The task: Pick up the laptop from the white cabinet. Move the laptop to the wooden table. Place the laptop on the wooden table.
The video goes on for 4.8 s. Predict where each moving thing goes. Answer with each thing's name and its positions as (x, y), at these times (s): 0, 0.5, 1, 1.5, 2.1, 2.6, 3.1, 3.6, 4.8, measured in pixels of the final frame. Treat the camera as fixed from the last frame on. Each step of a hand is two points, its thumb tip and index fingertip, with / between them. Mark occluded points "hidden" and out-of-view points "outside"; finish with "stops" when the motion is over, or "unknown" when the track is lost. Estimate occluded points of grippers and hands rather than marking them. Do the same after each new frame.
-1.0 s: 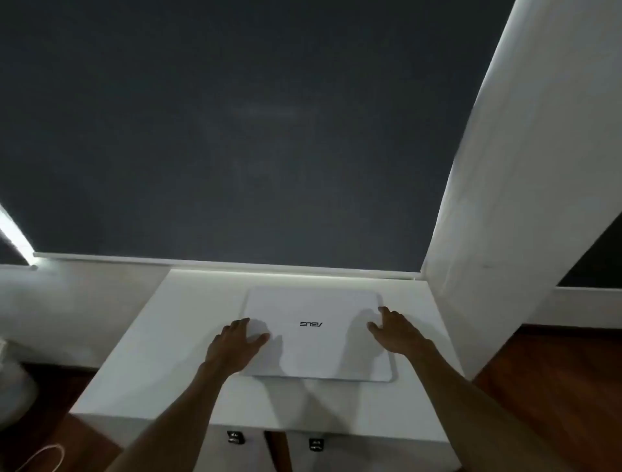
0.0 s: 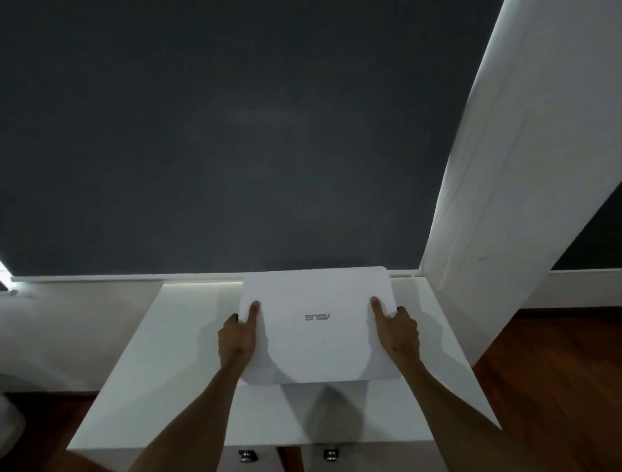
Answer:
white ASUS laptop: (318, 324) (374, 252) outside hidden hidden hidden hidden outside outside
left hand: (255, 302)/(245, 322) (297, 217)/(289, 233) (586, 263)/(554, 281) outside outside outside outside outside outside
right hand: (375, 297)/(390, 313) (462, 230)/(466, 248) outside unknown

